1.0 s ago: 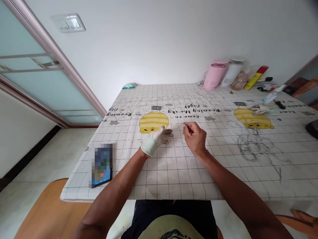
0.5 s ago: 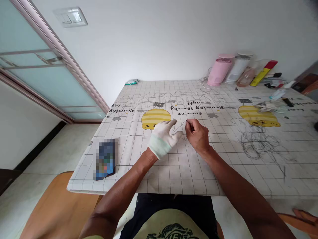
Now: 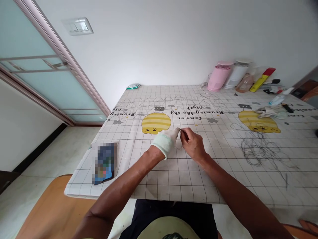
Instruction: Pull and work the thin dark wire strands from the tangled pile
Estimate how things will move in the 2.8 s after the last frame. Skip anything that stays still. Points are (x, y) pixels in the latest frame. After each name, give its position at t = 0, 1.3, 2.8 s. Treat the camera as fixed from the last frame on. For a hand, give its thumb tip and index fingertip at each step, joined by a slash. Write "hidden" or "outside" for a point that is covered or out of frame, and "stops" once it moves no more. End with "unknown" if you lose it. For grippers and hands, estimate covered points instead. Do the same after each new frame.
thin dark wire strand: (180, 130) (183, 132) (173, 135)
left hand: (176, 135)/(180, 134) (178, 133)/(176, 132) (172, 131)/(173, 134)
right hand: (183, 132)/(181, 134) (188, 125)/(189, 127) (177, 138)/(172, 138)

